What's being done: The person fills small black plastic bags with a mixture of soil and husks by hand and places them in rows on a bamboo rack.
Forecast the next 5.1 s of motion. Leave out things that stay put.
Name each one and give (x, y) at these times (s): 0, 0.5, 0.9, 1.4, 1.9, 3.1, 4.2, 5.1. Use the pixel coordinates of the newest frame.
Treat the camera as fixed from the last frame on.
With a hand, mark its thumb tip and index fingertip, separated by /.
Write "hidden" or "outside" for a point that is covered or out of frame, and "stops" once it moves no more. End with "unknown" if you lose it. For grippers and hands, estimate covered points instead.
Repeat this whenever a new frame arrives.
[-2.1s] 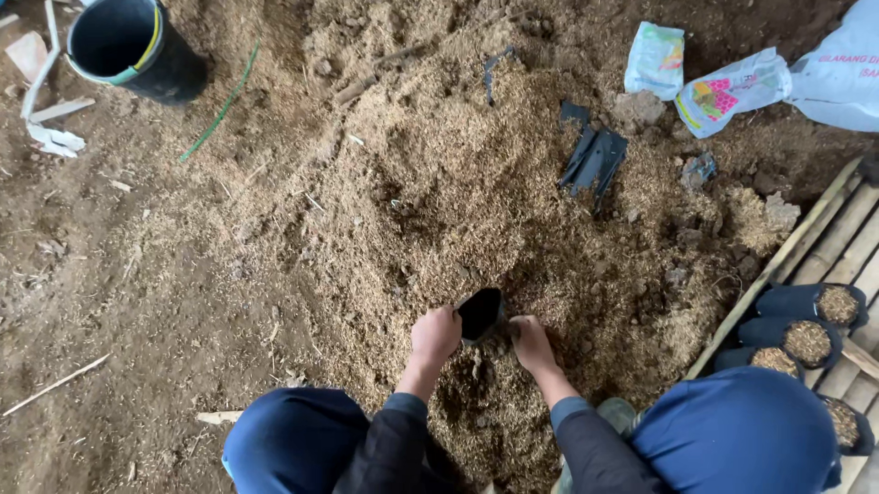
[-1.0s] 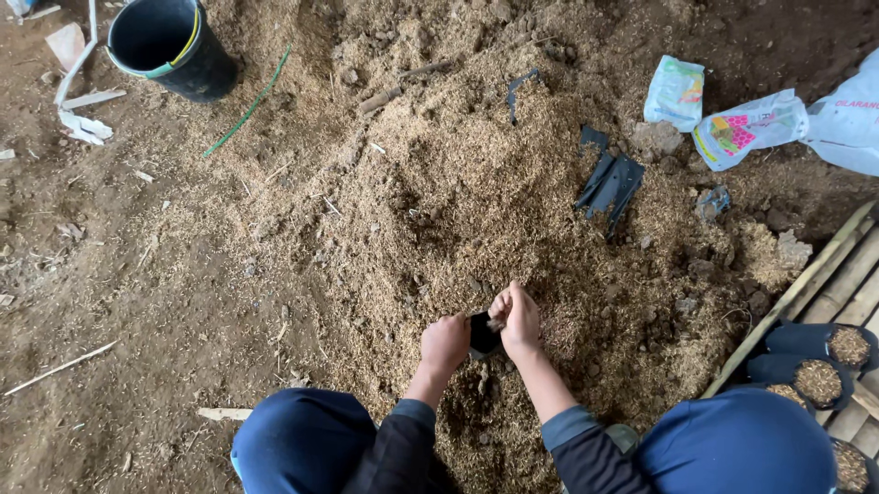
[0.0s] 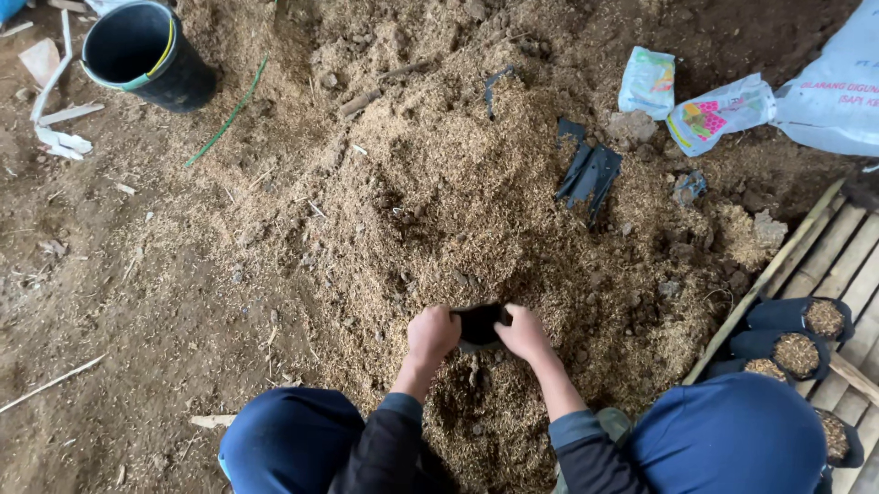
right hand: (491, 330)/(497, 328) (492, 316)/(496, 312) (543, 324)/(546, 308) (508, 317)/(513, 310) (547, 294)/(537, 311) (481, 305)/(503, 304) (506, 303)/(506, 308) (502, 333)/(500, 319)

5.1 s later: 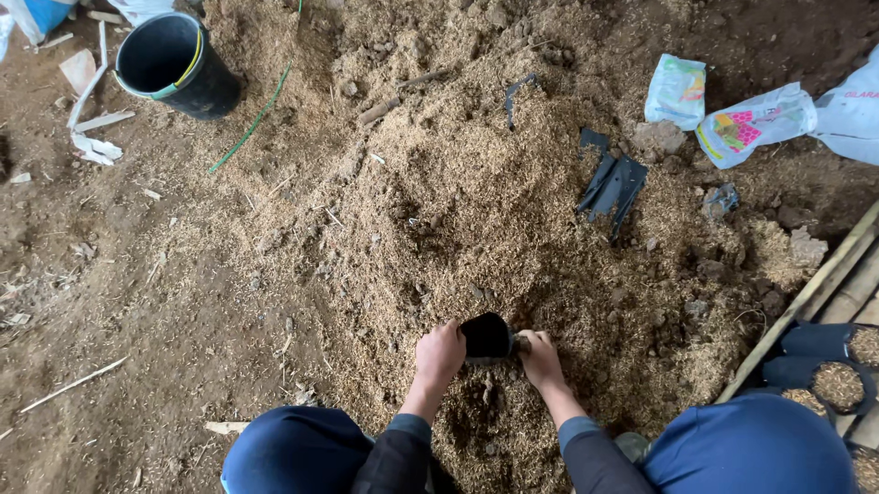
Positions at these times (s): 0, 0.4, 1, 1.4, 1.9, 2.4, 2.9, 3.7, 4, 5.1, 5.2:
left hand: (460, 337)/(457, 337) (452, 342)/(452, 342) (457, 351)/(456, 355) (450, 350)/(450, 356) (453, 350)/(452, 354) (454, 346)/(451, 353) (458, 335)/(453, 350) (456, 347)/(454, 353) (454, 348)/(453, 354) (454, 354)/(448, 356) (459, 352)/(447, 345)
right hand: (518, 350)/(516, 334) (538, 320)/(539, 319) (549, 292)/(536, 313) (522, 291)/(512, 313) (489, 302)/(487, 301) (534, 315)/(541, 301) (516, 336)/(518, 328) (524, 284)/(514, 307) (506, 293)/(495, 310) (503, 315)/(510, 319) (519, 322)/(520, 326)

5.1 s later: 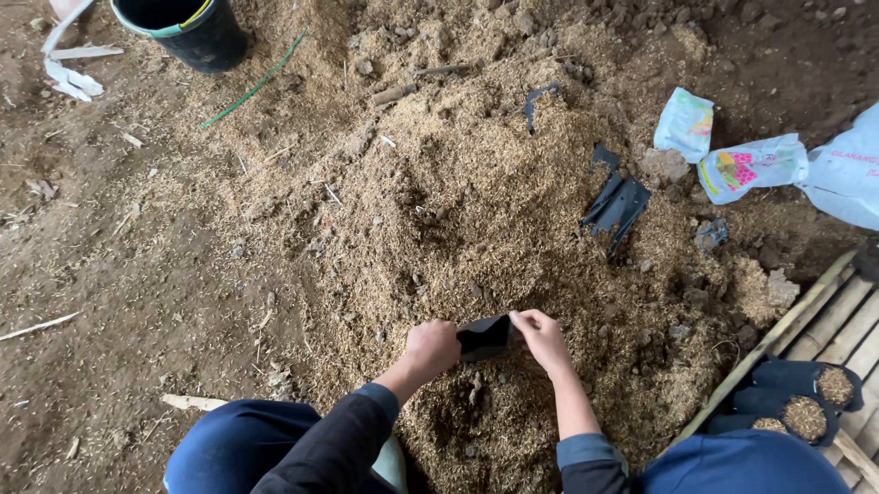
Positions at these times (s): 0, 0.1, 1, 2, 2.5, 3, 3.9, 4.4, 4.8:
left hand: (453, 347)/(445, 349) (458, 346)/(446, 338) (462, 320)/(456, 325) (458, 322)/(453, 339) (460, 325)/(461, 320) (462, 323)/(458, 318) (464, 324)/(455, 334) (461, 321)/(453, 334) (463, 338)/(451, 342)
right hand: (510, 313)/(515, 319) (523, 323)/(522, 327) (502, 366)/(512, 346) (555, 320)/(550, 333) (549, 286)/(522, 305) (505, 294)/(494, 302) (515, 330)/(527, 315) (527, 338)/(535, 337) (568, 291)/(549, 311)

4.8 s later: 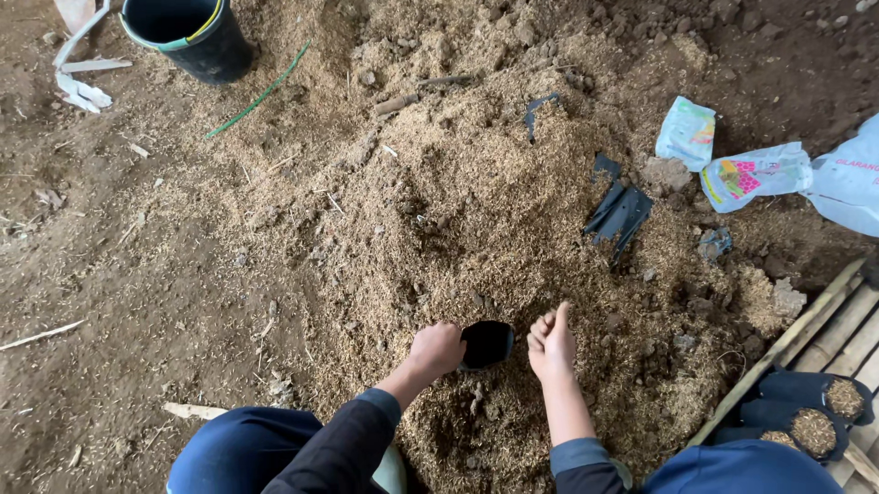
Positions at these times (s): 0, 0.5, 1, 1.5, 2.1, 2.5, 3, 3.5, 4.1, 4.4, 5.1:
right hand: (569, 301)/(549, 321) (515, 291)/(509, 323) (499, 298)/(490, 316) (481, 377)/(508, 332) (523, 327)/(554, 299) (534, 321)/(551, 320) (561, 290)/(546, 305) (523, 285)/(515, 312) (498, 304)/(490, 317) (492, 329)/(512, 328) (504, 342)/(505, 345)

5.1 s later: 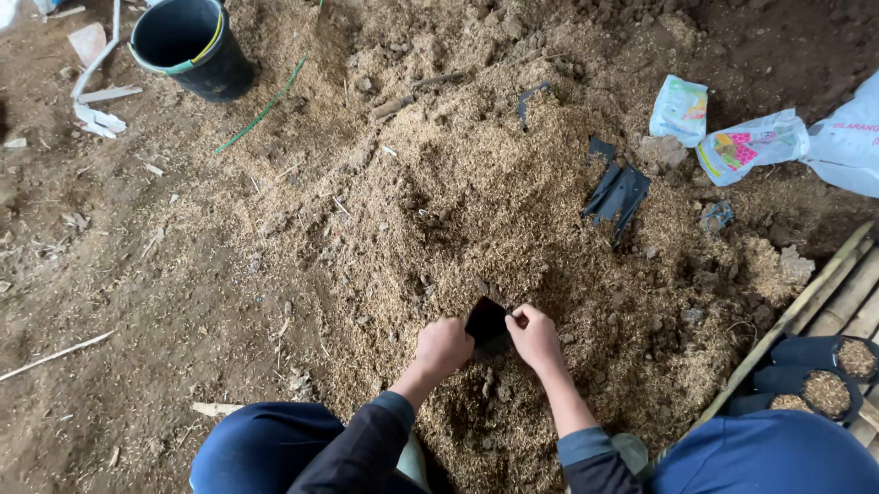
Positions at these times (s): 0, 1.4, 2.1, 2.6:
left hand: (465, 341)/(456, 345) (480, 325)/(460, 317) (474, 324)/(459, 319) (478, 331)/(469, 334)
right hand: (506, 322)/(508, 325) (526, 383)/(540, 356) (529, 313)/(528, 307) (558, 269)/(552, 292)

